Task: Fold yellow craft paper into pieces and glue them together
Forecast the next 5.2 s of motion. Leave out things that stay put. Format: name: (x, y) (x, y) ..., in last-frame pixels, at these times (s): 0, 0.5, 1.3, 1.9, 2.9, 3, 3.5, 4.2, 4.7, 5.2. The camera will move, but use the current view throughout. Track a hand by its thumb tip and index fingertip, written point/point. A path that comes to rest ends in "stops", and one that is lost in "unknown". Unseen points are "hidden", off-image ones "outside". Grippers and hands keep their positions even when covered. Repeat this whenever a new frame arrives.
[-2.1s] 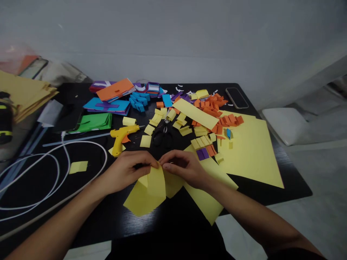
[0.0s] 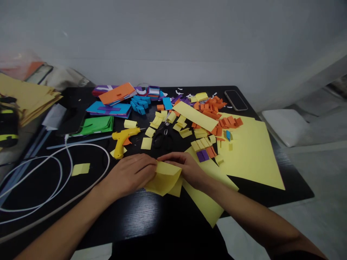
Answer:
folded yellow paper piece: (165, 178) (162, 179) (159, 175) (161, 171) (164, 168) (165, 167) (166, 171) (165, 184) (164, 186) (159, 190)
left hand: (153, 168)/(155, 170) (154, 163)/(157, 162) (158, 158)/(153, 158) (160, 164)/(158, 164) (158, 159)/(156, 159) (158, 160)/(156, 159) (159, 164)/(157, 163) (157, 169)/(160, 169) (155, 166)/(158, 166) (160, 169)/(155, 163)
right hand: (163, 163)/(158, 160) (161, 170)/(157, 160) (161, 168)/(159, 159) (166, 159)/(168, 152) (166, 162)/(166, 155) (166, 162)/(166, 156) (166, 168)/(166, 156) (163, 166)/(164, 162) (166, 166)/(161, 162) (168, 182)/(155, 174)

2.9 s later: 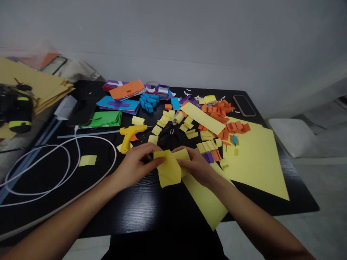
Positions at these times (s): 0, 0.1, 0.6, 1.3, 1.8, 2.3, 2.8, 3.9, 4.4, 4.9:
folded yellow paper piece: (170, 167) (171, 167) (172, 170) (170, 182) (168, 184) (164, 188) (162, 187) (164, 187) (161, 192) (159, 195)
left hand: (164, 158)/(162, 157) (164, 158)/(162, 158) (164, 163)/(163, 162) (163, 167)/(166, 167) (161, 164)/(164, 164) (166, 167)/(161, 161) (165, 168)/(161, 166) (162, 172)/(160, 176) (165, 173)/(161, 179) (165, 178)/(161, 183)
right hand: (172, 161)/(172, 155) (172, 162)/(171, 156) (172, 167)/(172, 156) (169, 164)/(170, 161) (172, 165)/(167, 161) (173, 181)/(162, 172) (171, 178)/(166, 168) (170, 178)/(164, 168) (168, 180)/(163, 169) (168, 183)/(164, 171)

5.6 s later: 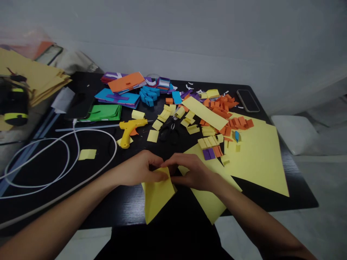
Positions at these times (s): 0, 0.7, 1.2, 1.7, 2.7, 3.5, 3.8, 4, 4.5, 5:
folded yellow paper piece: (158, 192) (159, 193) (152, 192) (163, 177) (170, 171) stops
left hand: (164, 176)/(163, 180) (165, 175)/(164, 178) (162, 172)/(162, 174) (163, 162)/(169, 160) (162, 151)/(163, 153) (168, 157)/(165, 153) (169, 158)/(170, 155) (168, 159)/(169, 155) (168, 160)/(162, 156) (167, 157)/(161, 159)
right hand: (165, 180)/(161, 169) (166, 179)/(160, 169) (165, 180)/(159, 163) (168, 173)/(168, 159) (171, 157)/(173, 154) (171, 157)/(169, 149) (173, 155)/(173, 151) (172, 155)/(172, 151) (174, 152)/(174, 148) (171, 156)/(175, 151)

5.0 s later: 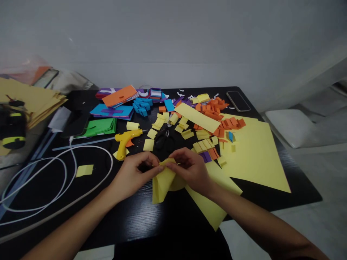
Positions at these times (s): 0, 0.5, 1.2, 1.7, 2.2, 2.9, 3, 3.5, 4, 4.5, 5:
folded yellow paper piece: (164, 180) (164, 180) (164, 181) (165, 185) (164, 184) (160, 173) (160, 173) (161, 174) (161, 175) (163, 177) (164, 177)
left hand: (163, 165)/(158, 168) (163, 165)/(161, 162) (161, 166)/(162, 167) (163, 167)/(165, 168) (165, 168)/(164, 167) (159, 160)/(155, 159) (159, 159)/(155, 159) (157, 160)/(155, 159) (160, 161)/(158, 160) (162, 163)/(158, 162) (162, 165)/(160, 163)

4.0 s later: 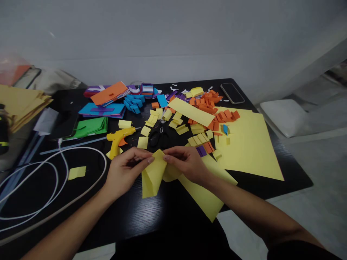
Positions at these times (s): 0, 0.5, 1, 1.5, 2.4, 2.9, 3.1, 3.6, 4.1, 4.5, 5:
folded yellow paper piece: (156, 173) (157, 174) (159, 175) (160, 177) (159, 177) (159, 175) (160, 176) (154, 172) (158, 178) (160, 180) (155, 178)
left hand: (154, 159)/(151, 158) (156, 161)/(152, 160) (157, 162)/(154, 161) (157, 163)/(156, 162) (158, 161)/(157, 160) (157, 161)/(156, 161) (157, 161)/(156, 161) (153, 157)/(151, 157) (156, 162)/(154, 162) (159, 163)/(157, 163) (158, 161)/(154, 161)
right hand: (162, 159)/(160, 155) (162, 158)/(160, 156) (162, 157)/(161, 157) (162, 156)/(162, 156) (162, 157)/(161, 157) (163, 154)/(161, 157) (162, 155)/(161, 158) (162, 159)/(161, 158) (161, 158)/(162, 160) (163, 153)/(165, 162) (161, 161)/(159, 159)

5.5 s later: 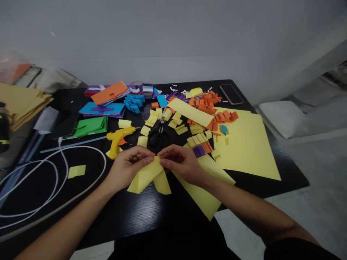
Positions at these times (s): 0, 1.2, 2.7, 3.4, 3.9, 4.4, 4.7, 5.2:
folded yellow paper piece: (152, 175) (150, 177) (152, 177) (156, 163) (158, 171) stops
left hand: (155, 158)/(154, 157) (156, 161)/(155, 159) (157, 159)/(154, 159) (143, 167)/(152, 149) (151, 171)/(148, 165) (150, 172)/(148, 166) (148, 169)/(147, 168) (141, 168)/(151, 164)
right hand: (159, 163)/(159, 157) (159, 163)/(157, 157) (160, 159)/(160, 160) (166, 154)/(161, 145) (168, 175)/(168, 166) (164, 172)/(164, 168) (166, 171)/(166, 168) (169, 168)/(165, 168)

